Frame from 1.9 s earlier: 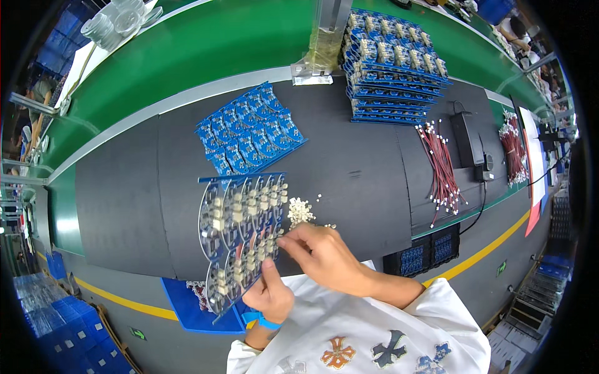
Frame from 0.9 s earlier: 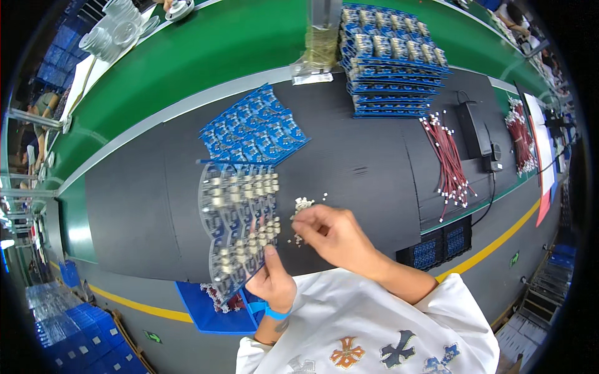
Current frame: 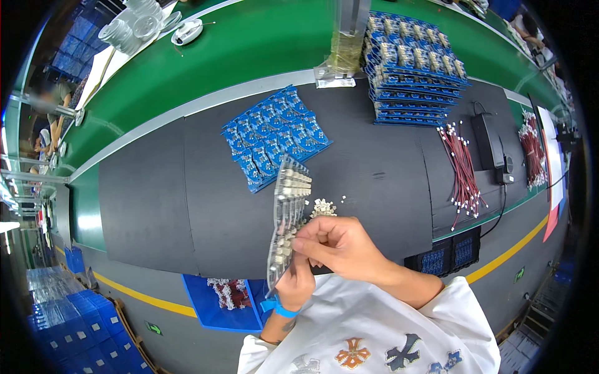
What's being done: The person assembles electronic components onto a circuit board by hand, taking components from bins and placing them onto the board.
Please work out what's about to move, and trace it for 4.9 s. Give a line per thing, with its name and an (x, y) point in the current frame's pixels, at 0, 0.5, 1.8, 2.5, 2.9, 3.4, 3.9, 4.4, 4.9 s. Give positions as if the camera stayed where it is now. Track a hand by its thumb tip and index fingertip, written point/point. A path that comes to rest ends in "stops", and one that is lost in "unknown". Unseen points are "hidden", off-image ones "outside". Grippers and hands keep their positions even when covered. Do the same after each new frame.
blue circuit board panel: (288, 220) (285, 217) (272, 242) (270, 245) (275, 246) (271, 245) (281, 245) (288, 242) (293, 243)
left hand: (301, 249)/(296, 233) (292, 249)/(284, 232) (272, 253)/(259, 234) (285, 254)/(262, 244) (289, 255)/(268, 246) (285, 252)/(267, 249) (295, 251)/(276, 251) (295, 249)/(285, 244) (301, 250)/(288, 244)
right hand: (298, 247)/(297, 245) (308, 244)/(305, 235) (284, 279)/(280, 276) (317, 221)/(315, 223) (313, 223)/(314, 223) (314, 222)/(316, 223) (307, 220)/(305, 224) (309, 219)/(306, 221) (317, 222)/(311, 221)

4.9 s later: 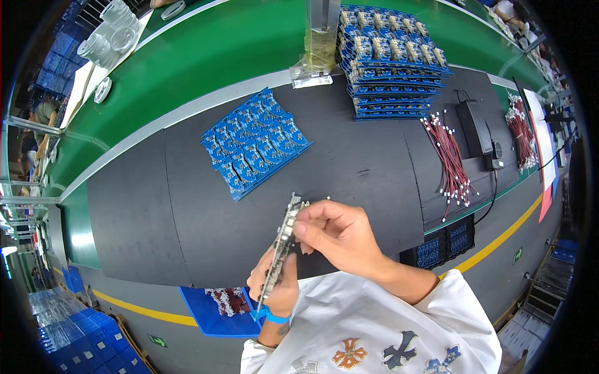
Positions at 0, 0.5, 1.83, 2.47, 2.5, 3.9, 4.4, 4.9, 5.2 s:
blue circuit board panel: (281, 248) (273, 248) (268, 262) (272, 261) (272, 261) (279, 255) (268, 253) (274, 255) (273, 251)
left hand: (290, 254)/(276, 249) (279, 256)/(267, 250) (281, 283)/(256, 267) (285, 278)/(266, 265) (284, 278)/(266, 265) (283, 270)/(271, 265) (275, 267)/(263, 263) (279, 266)/(267, 260) (277, 264)/(267, 258)
right hand: (301, 226)/(295, 225) (307, 229)/(303, 223) (314, 223)/(319, 213) (309, 217)/(310, 207) (309, 217)/(310, 206) (295, 225)/(293, 212) (295, 226)/(294, 209) (292, 220)/(293, 205) (294, 225)/(293, 209)

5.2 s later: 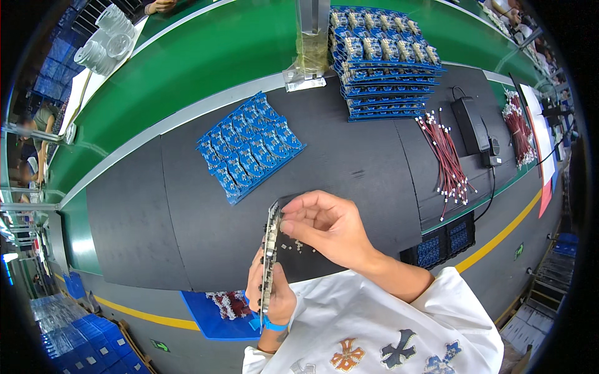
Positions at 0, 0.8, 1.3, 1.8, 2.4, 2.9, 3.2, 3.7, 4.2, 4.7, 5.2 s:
blue circuit board panel: (270, 254) (276, 252) (281, 253) (247, 245) (247, 256) (254, 254) (261, 253) (259, 248) (254, 246) stops
left hand: (274, 267)/(264, 261) (275, 264)/(265, 257) (280, 261)/(272, 253) (266, 267)/(236, 251) (279, 278)/(239, 257) (279, 275)/(253, 261) (283, 270)/(258, 253) (281, 267)/(260, 246) (275, 264)/(252, 246) (279, 260)/(259, 241) (276, 260)/(255, 241)
right hand: (288, 228)/(286, 213) (296, 229)/(292, 211) (301, 222)/(296, 204) (305, 218)/(307, 206) (290, 249)/(294, 236) (291, 246)/(292, 233) (286, 249)/(285, 236) (284, 244)/(281, 228) (282, 240)/(280, 226) (279, 250)/(275, 234) (280, 247)/(276, 230)

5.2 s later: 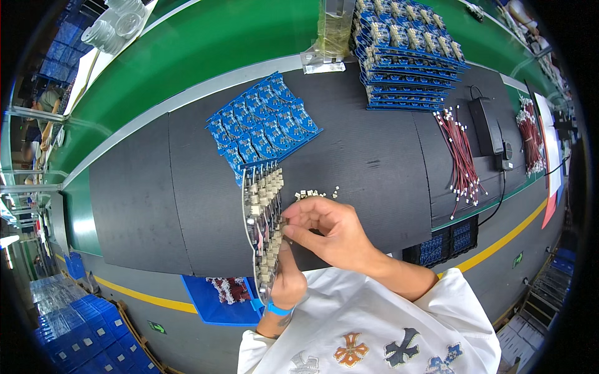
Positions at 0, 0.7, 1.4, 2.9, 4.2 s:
blue circuit board panel: (263, 230) (267, 227) (271, 226) (270, 223) (340, 224)
left hand: (284, 247)/(264, 226) (285, 246)/(269, 226) (282, 246)/(269, 229) (283, 243)/(268, 224) (303, 256)/(313, 209)
right hand: (289, 234)/(287, 216) (288, 244)/(284, 224) (288, 251)/(280, 230) (305, 246)/(299, 226) (400, 200)/(391, 187)

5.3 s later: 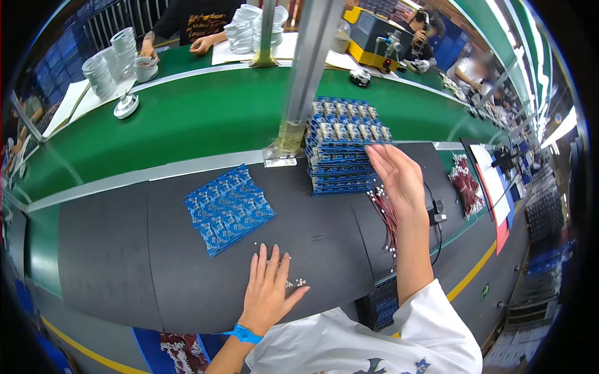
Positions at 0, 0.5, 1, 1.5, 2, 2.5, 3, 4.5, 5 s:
blue circuit board panel: (229, 209) (229, 209) (229, 209) (226, 206) (209, 291) (220, 285) (214, 294) (222, 275) (245, 280)
pile of small white plastic pieces: (289, 282) (286, 280) (282, 277) stops
left hand: (304, 288)/(286, 258) (301, 267)/(275, 241) (293, 278)/(296, 267) (253, 285)/(250, 278) (206, 319)/(198, 282) (259, 319)/(222, 284) (245, 310)/(236, 291) (250, 293)/(238, 278) (256, 299)/(240, 284)
right hand: (391, 147)/(382, 145) (291, 209)/(292, 198) (272, 205)/(275, 193) (264, 215)/(262, 198) (270, 277)/(255, 278) (275, 302)/(278, 297) (273, 288)/(277, 286) (268, 289)/(268, 288) (257, 302)/(255, 302)

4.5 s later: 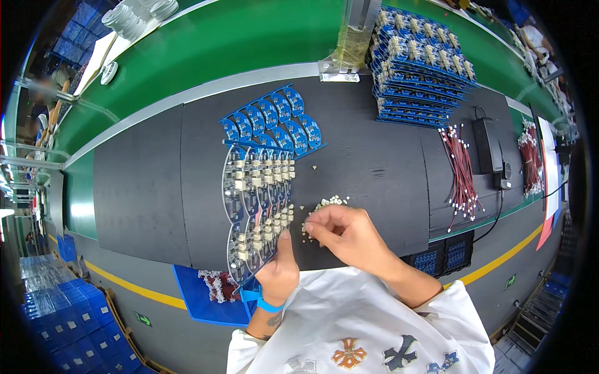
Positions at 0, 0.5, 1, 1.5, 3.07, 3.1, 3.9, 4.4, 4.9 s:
blue circuit board panel: (259, 208) (286, 214) (273, 211) (286, 216) (282, 220) (277, 220) (264, 239) (239, 240) (270, 239)
left hand: (289, 232)/(275, 214) (295, 239)/(279, 219) (294, 233)/(270, 218) (295, 237)/(272, 218) (281, 235)/(265, 216) (280, 235)/(264, 217) (274, 243)/(254, 242) (257, 243)/(237, 238) (276, 242)/(264, 238)
right hand: (310, 230)/(311, 227) (294, 248)/(291, 248) (302, 244)/(298, 234) (297, 257)/(293, 254) (296, 266)/(286, 263) (297, 265)/(287, 263) (315, 213)/(315, 216) (313, 213)/(318, 213) (303, 208)/(303, 214)

